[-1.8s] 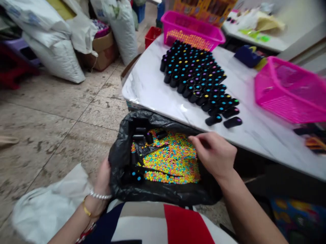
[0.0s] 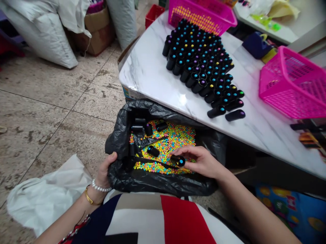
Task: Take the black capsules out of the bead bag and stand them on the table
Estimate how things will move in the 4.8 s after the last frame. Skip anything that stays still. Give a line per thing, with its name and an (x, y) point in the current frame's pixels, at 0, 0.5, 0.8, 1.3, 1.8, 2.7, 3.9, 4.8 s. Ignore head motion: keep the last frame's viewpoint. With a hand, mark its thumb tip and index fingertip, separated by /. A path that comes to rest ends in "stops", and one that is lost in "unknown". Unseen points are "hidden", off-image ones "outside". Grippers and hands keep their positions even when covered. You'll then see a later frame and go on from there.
black-bag-lined basket of beads: (166, 149) (167, 149) (166, 149) (166, 150) (161, 156) (166, 149) (165, 153) (168, 153)
black capsule with blue dot: (178, 161) (169, 163) (171, 154) (181, 162) (224, 118) (225, 115) stops
black capsule with blue dot: (153, 151) (153, 151) (153, 151) (153, 151) (153, 151) (163, 146) (184, 144) (250, 129)
right hand: (182, 164)/(176, 156) (174, 161)/(166, 158) (177, 158)/(169, 154) (185, 166)/(181, 156) (225, 122)/(229, 124) (167, 153)/(158, 148) (192, 149)/(184, 139) (245, 134)/(250, 127)

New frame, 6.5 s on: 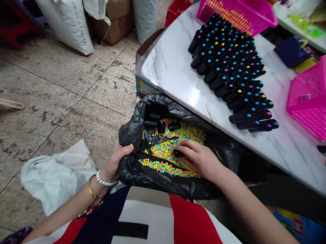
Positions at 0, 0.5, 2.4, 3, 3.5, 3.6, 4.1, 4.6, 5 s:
black-bag-lined basket of beads: (179, 149) (176, 150) (190, 149) stops
black capsule with blue dot: (248, 125) (248, 125) (248, 125) (248, 113) hidden hidden hidden hidden hidden
black capsule with blue dot: (264, 127) (264, 127) (264, 127) (265, 120) hidden hidden hidden hidden hidden
black capsule with purple dot: (178, 152) (193, 160) (274, 123) (276, 121) hidden hidden hidden hidden hidden
black capsule with blue dot: (240, 117) (240, 117) (240, 117) (244, 105) hidden hidden hidden hidden hidden
left hand: (136, 145)/(142, 142) (135, 145)/(139, 142) (155, 132)/(156, 117) (231, 118)/(222, 109) (244, 118)/(227, 110) (245, 119)/(230, 111) (253, 117)/(232, 111) (252, 120)/(236, 113) (253, 113)/(234, 111)
right hand: (180, 157)/(172, 150) (193, 164)/(192, 155) (246, 137)/(313, 140) (234, 119)/(302, 121) (242, 117)/(316, 102) (244, 116)/(319, 98) (247, 110)/(305, 84) (281, 107)/(307, 86) (310, 80)/(286, 78)

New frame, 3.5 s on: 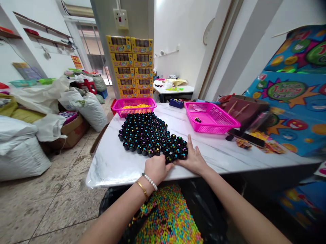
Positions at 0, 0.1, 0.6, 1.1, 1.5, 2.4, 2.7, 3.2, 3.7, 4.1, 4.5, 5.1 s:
black-bag-lined basket of beads: (163, 218) (163, 218) (163, 218) (163, 218) (163, 218) (163, 218) (153, 236) (152, 233) outside outside outside (157, 241)
black capsule with blue dot: (141, 203) (141, 203) (141, 203) (141, 203) (141, 203) (141, 203) (144, 219) outside (166, 189) (168, 166) (171, 161) (173, 160)
left hand: (173, 164)/(164, 163) (174, 163)/(165, 162) (178, 158)/(168, 159) (177, 162)/(169, 162) (175, 157)/(168, 160) unknown
right hand: (174, 161)/(190, 135) (175, 159)/(190, 133) (176, 152)/(183, 127) (182, 146)/(184, 127) (180, 128)/(176, 126) (154, 211)/(148, 206) (147, 220)/(141, 217) outside (167, 195)/(165, 183) (166, 177)/(170, 170) (166, 169)/(169, 172) (132, 228)/(125, 219)

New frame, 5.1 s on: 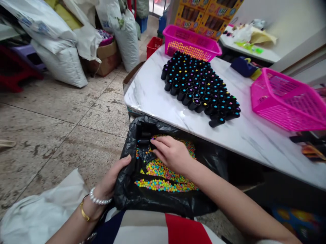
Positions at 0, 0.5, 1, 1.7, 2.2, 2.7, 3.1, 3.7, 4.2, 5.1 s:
black-bag-lined basket of beads: (170, 168) (170, 164) (169, 163) (168, 165) (168, 166) (162, 171) (171, 169) (171, 165) (171, 163) (169, 166)
black capsule with purple dot: (154, 143) (152, 163) (161, 164) (174, 167) (177, 168) (221, 142) (227, 129) stops
black capsule with blue dot: (143, 142) (143, 142) (143, 142) (143, 142) (143, 142) (143, 142) (143, 142) (155, 148) (165, 175) (176, 168)
left hand: (134, 158)/(142, 156) (132, 157)/(140, 155) (133, 157)/(142, 152) (130, 159)/(137, 158) (130, 158)/(138, 158) (129, 162)/(135, 158) (130, 159)/(139, 157) (129, 159)/(138, 157) (131, 158)/(140, 155) (130, 159)/(139, 157)
right hand: (158, 150)/(152, 142) (155, 163)/(146, 159) (159, 173)/(149, 166) (174, 171)/(168, 163) (179, 172)/(175, 163) (216, 146)/(221, 138) (214, 143)/(221, 136) (151, 153)/(147, 147) (167, 177)/(159, 173) (180, 172)/(174, 166)

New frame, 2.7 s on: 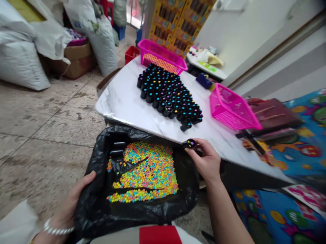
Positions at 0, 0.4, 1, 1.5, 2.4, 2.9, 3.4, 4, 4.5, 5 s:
black-bag-lined basket of beads: (140, 180) (147, 177) (143, 174) (141, 172) (146, 173) (145, 172) (145, 172) (145, 178) (141, 180) (148, 180)
black capsule with purple dot: (190, 144) (193, 132) stops
black capsule with blue dot: (117, 154) (117, 154) (131, 157) (141, 185) (153, 174) (160, 174) (161, 174) (163, 170) (200, 133) (201, 132)
left hand: (101, 177)/(109, 171) (102, 173)/(114, 170) (100, 173)/(112, 170) (103, 172)/(113, 167) (102, 173)/(113, 170) (101, 174)/(111, 170) (100, 173)/(110, 170) (100, 174)/(109, 169) (106, 178)/(109, 172) (107, 170)/(118, 167)
right hand: (186, 148)/(189, 141) (184, 146)/(189, 139) (127, 163)/(122, 157) (145, 186)/(136, 183) (157, 178)/(151, 173) (163, 179)/(159, 171) (163, 178)/(159, 169) (164, 173)/(163, 164) (202, 137)/(207, 131) (136, 164)/(128, 155)

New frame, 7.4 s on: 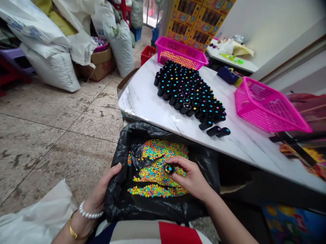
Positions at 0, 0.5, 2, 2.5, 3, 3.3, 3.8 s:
black capsule with blue dot: (170, 169) (173, 169) (210, 161) (237, 150) (222, 133) stops
right hand: (171, 174)/(166, 164) (180, 173)/(172, 166) (205, 167)/(206, 154) (235, 152)/(237, 145) (237, 133)/(236, 128) (197, 160)/(193, 154) (128, 181)/(128, 174)

